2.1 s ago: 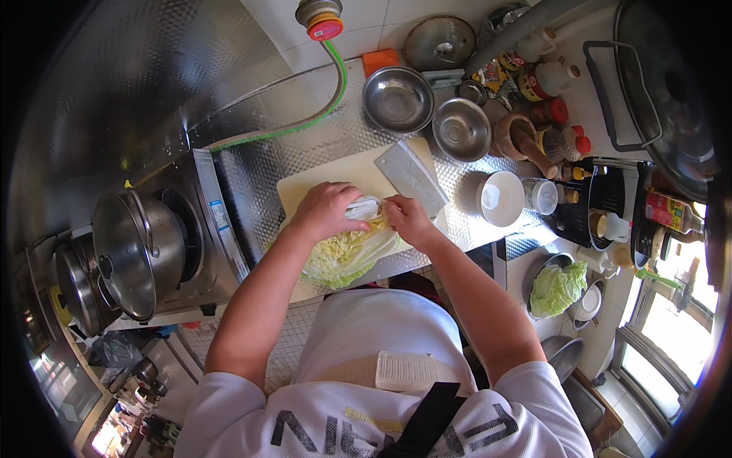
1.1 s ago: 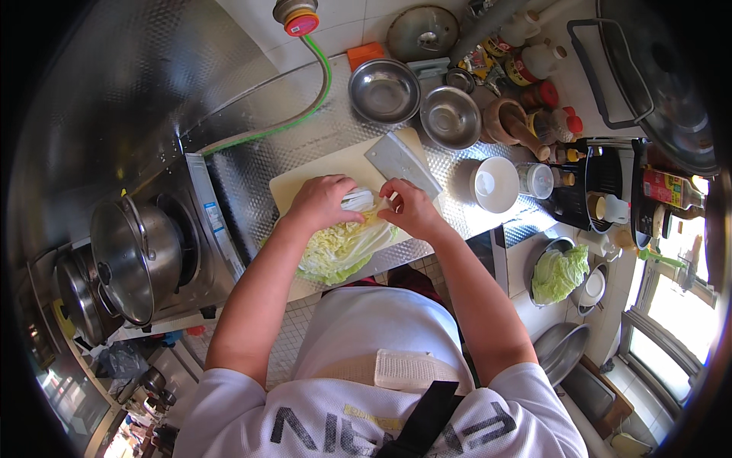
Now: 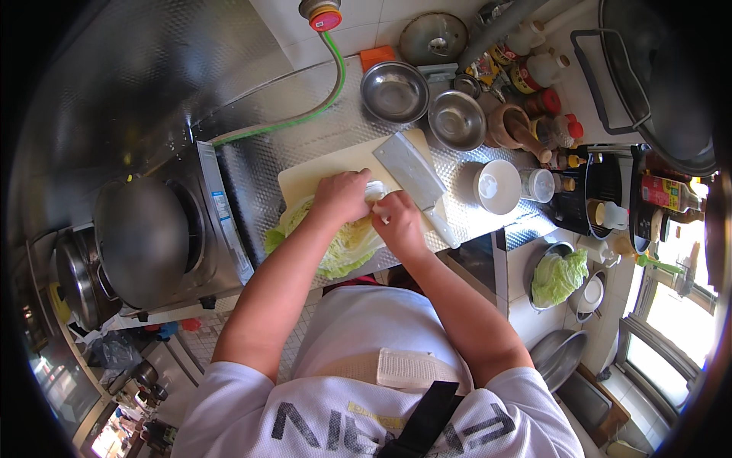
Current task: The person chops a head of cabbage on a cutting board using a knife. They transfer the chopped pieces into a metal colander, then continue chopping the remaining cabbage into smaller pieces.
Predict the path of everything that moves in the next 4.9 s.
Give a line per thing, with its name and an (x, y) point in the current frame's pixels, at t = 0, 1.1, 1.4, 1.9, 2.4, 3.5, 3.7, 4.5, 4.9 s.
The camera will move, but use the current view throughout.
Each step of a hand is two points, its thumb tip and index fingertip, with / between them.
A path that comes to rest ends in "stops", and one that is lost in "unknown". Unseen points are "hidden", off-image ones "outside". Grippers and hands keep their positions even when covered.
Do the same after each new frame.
halved napa cabbage: (341, 232) (330, 225) (330, 219) (336, 220) (330, 211) (330, 211) (330, 211) (337, 220) (343, 220)
pale cabbage core piece: (381, 213) (377, 201) (376, 204) (424, 215) (360, 290) hidden hidden hidden hidden
left hand: (368, 204)/(362, 181) (364, 207)/(363, 204) (364, 207)/(366, 203) (348, 208)/(348, 202) (293, 288)/(296, 280) (299, 373)/(301, 369) (290, 338)/(290, 335) (308, 228)/(279, 218) (318, 229)/(297, 207)
right hand: (377, 211)/(381, 202) (375, 209)/(374, 199) (370, 200)/(371, 201) (424, 208)/(410, 205) (362, 288)/(351, 282) (320, 321)/(324, 317) (372, 284)/(370, 283) (398, 222)/(396, 190) (399, 228)/(396, 214)

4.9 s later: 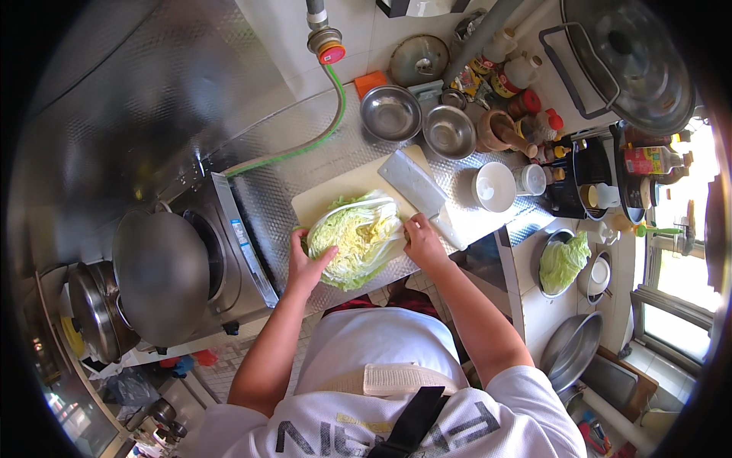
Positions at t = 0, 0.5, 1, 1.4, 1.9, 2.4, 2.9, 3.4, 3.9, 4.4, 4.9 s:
halved napa cabbage: (356, 237) (347, 239) (337, 242) (340, 238) (354, 231) (350, 232) (350, 232) (349, 224) stops
handful of inner cabbage leaves: hidden hidden (390, 224) (408, 221) (405, 230) (379, 217) (381, 225) (370, 227) (368, 227) (368, 230) (435, 254)
tiny cabbage scrap: hidden hidden hidden hidden hidden hidden hidden hidden hidden (353, 221) (381, 236)
left hand: (334, 248)/(311, 230) (325, 249)/(316, 226) (300, 256)/(303, 237) (308, 252)/(309, 232) (332, 241)/(321, 222) (335, 241)/(323, 223) (334, 242)/(311, 219) (366, 241)/(358, 213) (361, 228)/(360, 219) (351, 225)/(354, 219) (375, 240)/(378, 235)
right hand: (408, 239)/(404, 227) (403, 240)/(400, 226) (394, 230)/(396, 221) (412, 229)/(418, 224) (399, 230)/(405, 218) (373, 219)/(378, 205) (388, 218)/(388, 215) (382, 218)/(383, 213) (374, 217)/(371, 213) (379, 210)/(364, 207) (450, 239)/(442, 235)

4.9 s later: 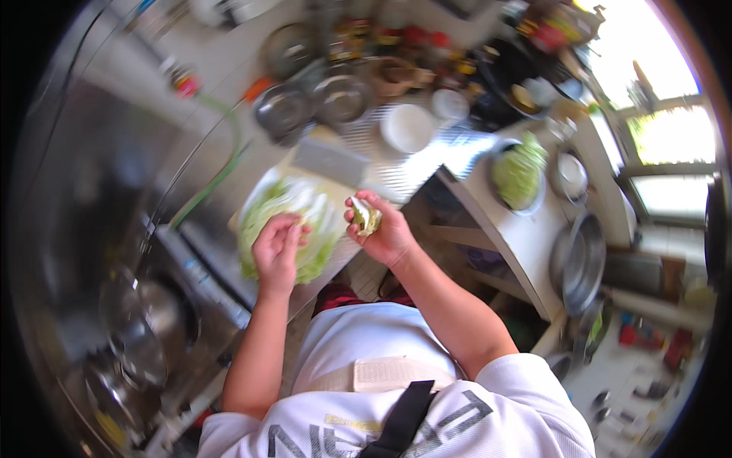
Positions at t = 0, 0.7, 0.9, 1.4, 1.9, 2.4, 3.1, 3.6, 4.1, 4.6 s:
steel cleaver: (332, 161) (332, 161) (332, 161) (332, 161) (332, 161) (332, 161) (332, 161) (328, 163) (329, 168) (350, 164)
handful of inner cabbage leaves: (365, 216) (612, 325) (612, 325) hidden hidden hidden hidden hidden hidden hidden
tiny cabbage scrap: (301, 221) (508, 300) (515, 306) (485, 422) hidden hidden hidden hidden hidden hidden
left hand: (296, 227)/(298, 222) (506, 299)/(506, 299) (513, 305)/(512, 306) (485, 419)/(486, 418) outside (418, 426)/(421, 417) (330, 296)/(326, 290) (292, 233)/(287, 221) (286, 252)/(266, 239) (259, 223)/(241, 223)
right hand: (372, 196)/(363, 195) (600, 346)/(588, 333) (575, 347)/(572, 335) (431, 417)/(427, 413) (356, 457)/(354, 452) (408, 452)/(409, 447) (437, 315)/(441, 303) (381, 205)/(383, 191) (376, 202)/(377, 187) (398, 200)/(403, 188)

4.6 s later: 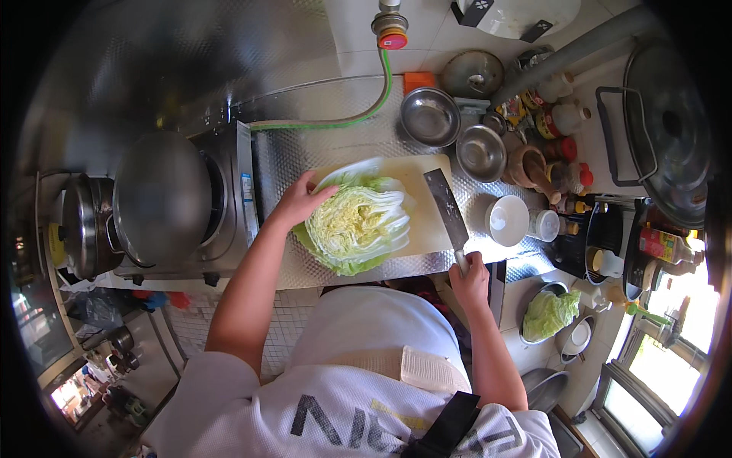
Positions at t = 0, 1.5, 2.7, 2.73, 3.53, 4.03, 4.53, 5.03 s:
halved napa cabbage: (355, 221) (352, 219) (367, 212) stops
steel cleaver: (446, 210) (433, 214) (434, 212) (435, 212) (430, 205) (425, 196) (429, 201) (422, 194)
left hand: (336, 191)/(317, 174) (380, 241)/(375, 185) (401, 225)/(397, 181) (402, 226)/(397, 183) (400, 228)/(396, 189) stops
right hand: (456, 266)/(466, 260) (438, 263)/(445, 258) (441, 255)/(446, 260) (442, 253)/(447, 260) (445, 251)/(450, 264) (441, 235)/(443, 248) (445, 247)/(448, 260) (434, 243)/(439, 253)

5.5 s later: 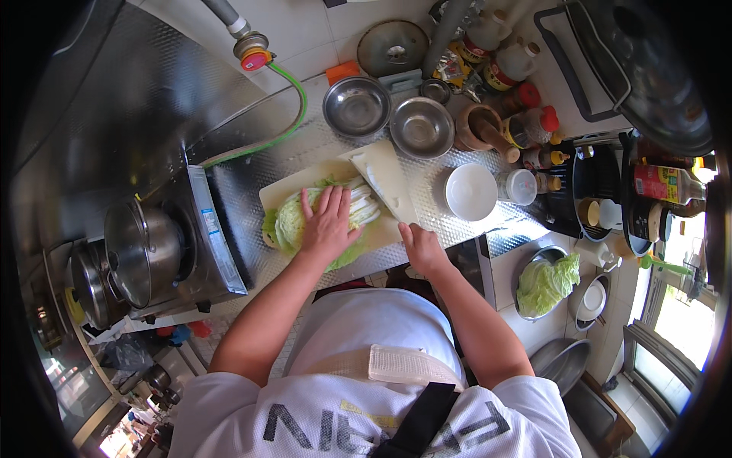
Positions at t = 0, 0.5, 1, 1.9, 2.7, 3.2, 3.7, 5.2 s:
steel cleaver: (375, 187) (371, 203) (366, 187) (372, 206) (365, 188) (370, 189) (366, 205) (363, 192)
right hand: (400, 227)/(409, 238) (402, 248)/(412, 260) (386, 226)/(397, 235) (398, 252)/(410, 266) (387, 230)/(397, 240) (396, 233)/(404, 250) (396, 252)/(405, 269) (392, 238)/(401, 256)

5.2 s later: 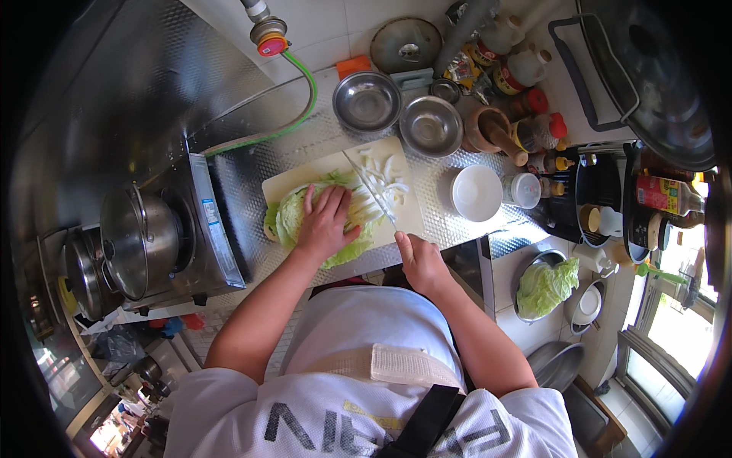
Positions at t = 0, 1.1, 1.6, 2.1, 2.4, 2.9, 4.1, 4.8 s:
steel cleaver: (368, 188) (363, 188) (370, 189) (366, 205) (369, 209) (359, 193) (360, 205) (363, 191)
left hand: (357, 227)/(348, 192) (358, 229)/(349, 192) (352, 230)/(349, 198) (353, 229)/(347, 197) (353, 230)/(346, 199) (353, 231)/(347, 201) (351, 228)/(331, 186) (352, 230)/(334, 190)
right hand: (396, 235)/(404, 253) (386, 224)/(390, 239) (397, 236)/(402, 255) (394, 251)/(403, 269) (397, 252)/(406, 274) (383, 228)/(389, 245) (387, 249)/(394, 267) (388, 226)/(393, 244)

